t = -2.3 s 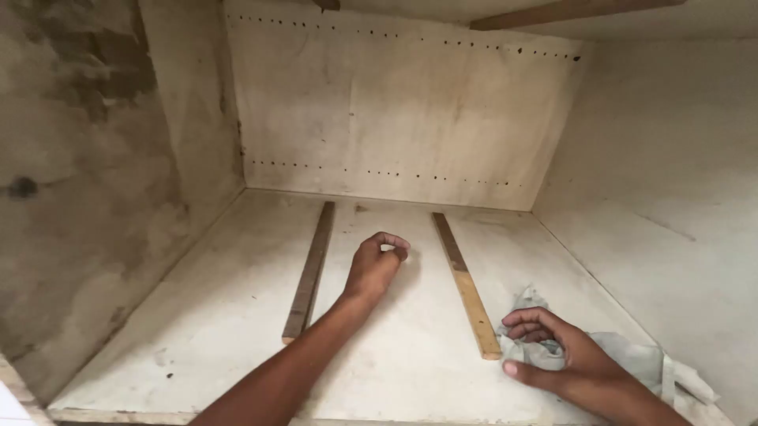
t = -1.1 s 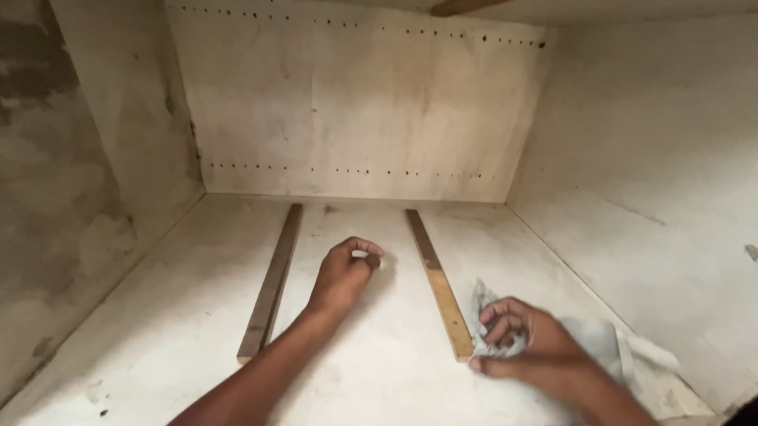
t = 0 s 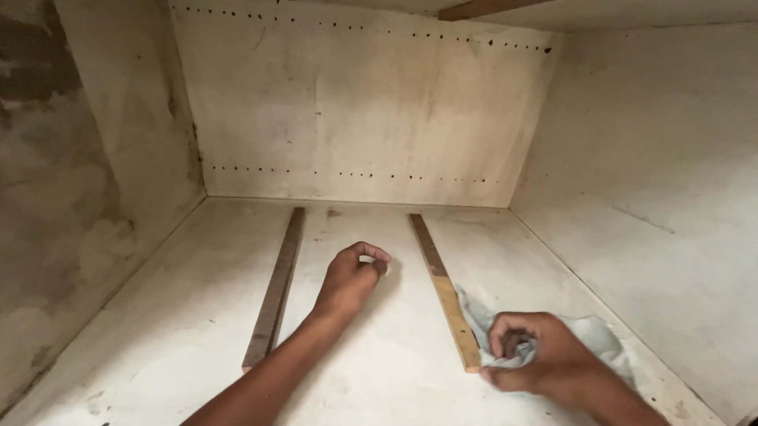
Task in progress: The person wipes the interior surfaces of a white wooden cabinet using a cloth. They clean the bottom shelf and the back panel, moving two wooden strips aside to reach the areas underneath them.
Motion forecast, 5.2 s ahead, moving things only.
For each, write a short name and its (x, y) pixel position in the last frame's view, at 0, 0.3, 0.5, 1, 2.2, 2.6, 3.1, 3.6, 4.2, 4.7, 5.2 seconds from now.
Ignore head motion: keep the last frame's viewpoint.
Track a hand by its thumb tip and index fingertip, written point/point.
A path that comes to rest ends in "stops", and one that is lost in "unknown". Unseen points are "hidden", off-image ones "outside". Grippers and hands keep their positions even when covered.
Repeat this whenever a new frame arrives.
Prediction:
light grey cloth: (557, 337) (598, 336) (566, 295) (468, 228) (466, 228) (472, 229) (522, 273) (549, 299) (478, 231) (477, 225) (474, 225)
right hand: (479, 374)/(505, 362) (510, 325)/(528, 323) (482, 281)/(491, 277) (407, 203)/(408, 205) (402, 219)/(402, 210) (402, 216)/(413, 206) (453, 258)/(450, 246) (471, 277)/(467, 265) (402, 211)/(407, 213) (408, 217)/(402, 206) (403, 214)/(404, 194)

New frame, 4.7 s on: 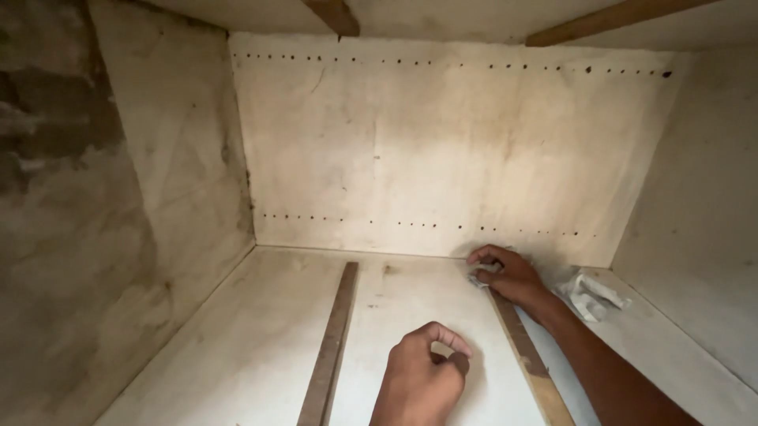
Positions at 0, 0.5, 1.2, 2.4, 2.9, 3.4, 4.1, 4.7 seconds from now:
light grey cloth: (571, 293) (569, 295) (567, 299) (605, 389) (560, 383) stops
left hand: (457, 362)/(465, 360) (460, 362)/(466, 359) (452, 355)/(448, 339) (447, 350)/(449, 339) (446, 347)/(449, 345) (443, 355)/(450, 351) stops
right hand: (478, 278)/(470, 264) (473, 276)/(473, 251) (473, 275)/(486, 255) (523, 356)/(506, 337) (549, 339)/(543, 326) (550, 371)/(530, 342) (527, 361)/(515, 355) (528, 361)/(514, 354)

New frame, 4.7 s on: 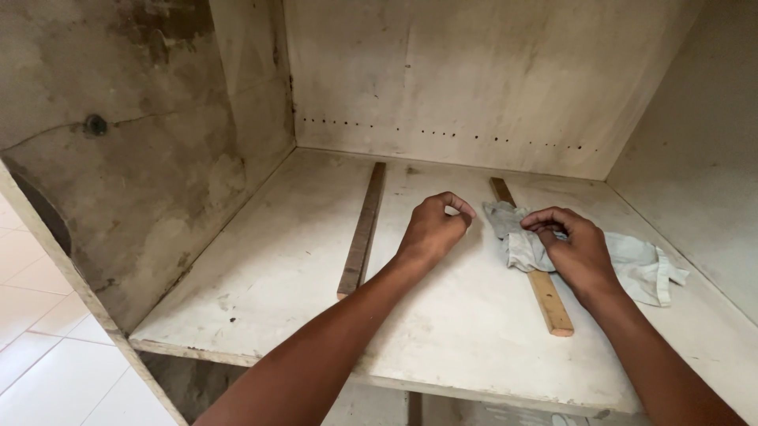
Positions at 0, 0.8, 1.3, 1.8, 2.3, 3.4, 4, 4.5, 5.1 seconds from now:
light grey cloth: (563, 248) (564, 249) (550, 253) (609, 228) (580, 257) (631, 319) (693, 343) (598, 263) (662, 242)
left hand: (466, 217)/(470, 218) (463, 220)/(469, 221) (404, 158)/(403, 171) (396, 155)/(400, 168) (399, 151)/(399, 164) (415, 160)/(424, 170) (419, 158)/(428, 169) (419, 157)/(432, 170) (455, 158)/(437, 149)
right hand: (536, 229)/(525, 224) (535, 230)/(523, 225) (533, 258)/(573, 236) (636, 225)/(666, 218) (581, 269)/(597, 235) (629, 326)/(605, 302) (691, 334)/(657, 310) (601, 293)/(603, 260) (681, 236)/(670, 228)

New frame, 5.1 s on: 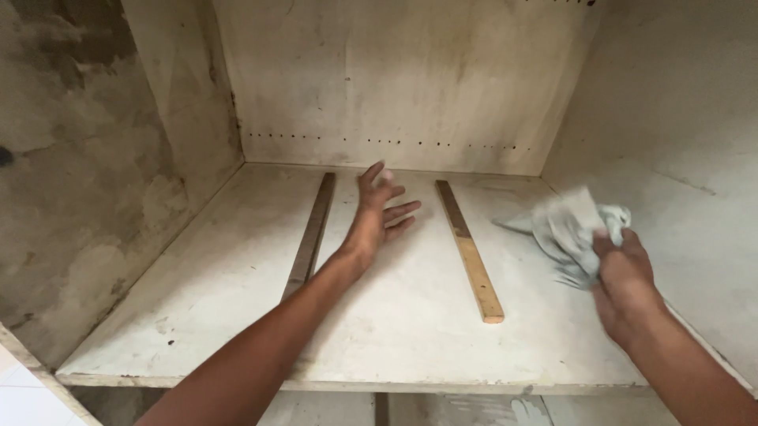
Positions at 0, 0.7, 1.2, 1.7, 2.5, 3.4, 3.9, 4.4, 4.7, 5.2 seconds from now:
light grey cloth: (573, 234) (277, 258) (305, 168) (283, 225) (315, 183) (302, 246) (314, 162) (292, 204) (273, 254) (296, 216)
left hand: (390, 171)/(379, 163) (270, 283)/(273, 256) (330, 188)/(305, 170) (297, 260)/(282, 231) (325, 205)/(313, 185) (306, 285)/(286, 260) (327, 180)/(311, 165) (310, 235)/(288, 215) (291, 307)/(273, 279) (310, 249)/(288, 226)
right hand: (585, 228)/(580, 222) (471, 285)/(479, 258) (477, 270)/(471, 257) (491, 238)/(472, 253) (485, 263)/(473, 248) (485, 278)/(479, 258) (476, 264)/(474, 258) (469, 266)/(467, 258) (473, 274)/(472, 257) (471, 274)/(468, 258)

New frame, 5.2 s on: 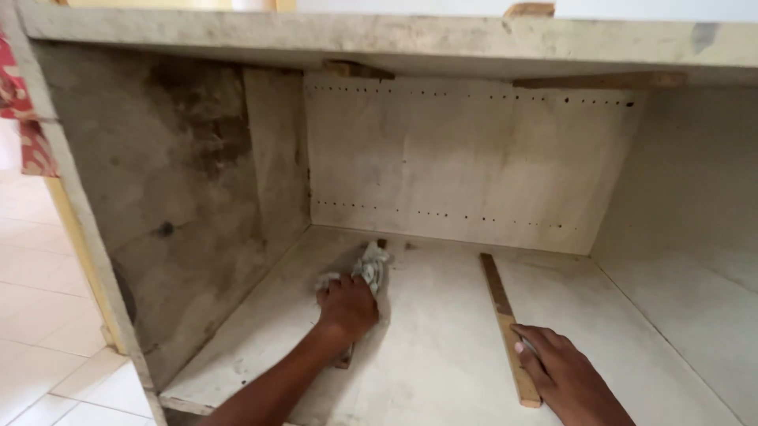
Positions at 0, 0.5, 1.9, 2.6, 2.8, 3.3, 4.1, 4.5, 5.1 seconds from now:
light grey cloth: (360, 275) (378, 234) (361, 278) (368, 240) (358, 265) (353, 275) (365, 236) (363, 237) (330, 304)
left hand: (370, 306)/(352, 283) (389, 256)/(376, 245) (370, 312)/(353, 295) (379, 259)/(363, 252) (369, 294)/(348, 273) (367, 317)/(347, 292) (375, 252)/(364, 244) (373, 248)/(361, 238) (326, 344)/(310, 317)
right hand: (521, 347)/(519, 329) (532, 349)/(528, 325) (500, 326)/(526, 332) (491, 313)/(523, 334) (490, 312)/(514, 330) (486, 307)/(511, 334) (486, 313)/(513, 329) (485, 308)/(511, 331) (501, 292)/(507, 323)

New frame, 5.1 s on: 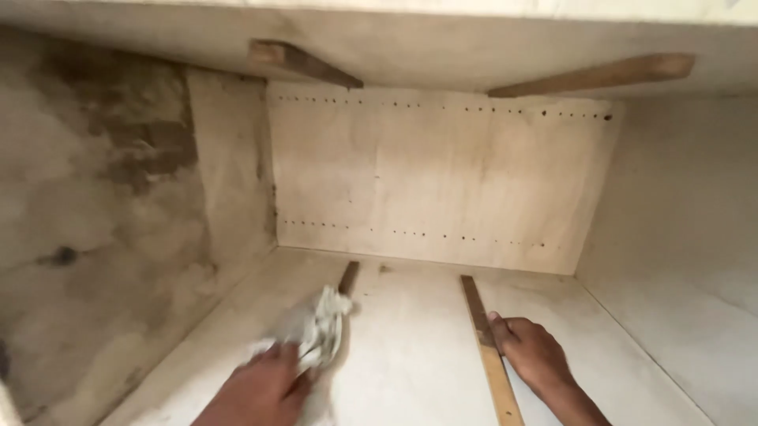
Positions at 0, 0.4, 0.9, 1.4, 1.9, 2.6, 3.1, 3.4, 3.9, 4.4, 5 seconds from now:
light grey cloth: (310, 331) (248, 336) (317, 255) (347, 274) (323, 349) (357, 286) (360, 274) (362, 272) (332, 340) stops
left hand: (306, 376)/(289, 346) (234, 365)/(224, 320) (322, 271)/(313, 260) (324, 300)/(327, 282) (293, 405)/(302, 358) (355, 308)/(351, 279) (353, 295)/(350, 268) (356, 294)/(351, 265) (326, 388)/(323, 332) stops
right hand: (491, 314)/(497, 346) (489, 320)/(498, 343) (486, 329)/(490, 344) (474, 328)/(495, 345) (483, 332)/(492, 343) (519, 302)/(509, 307) (544, 366)/(498, 341) (543, 362)/(511, 343) (538, 366)/(500, 335) (562, 367)/(552, 370) (529, 346)/(524, 332)

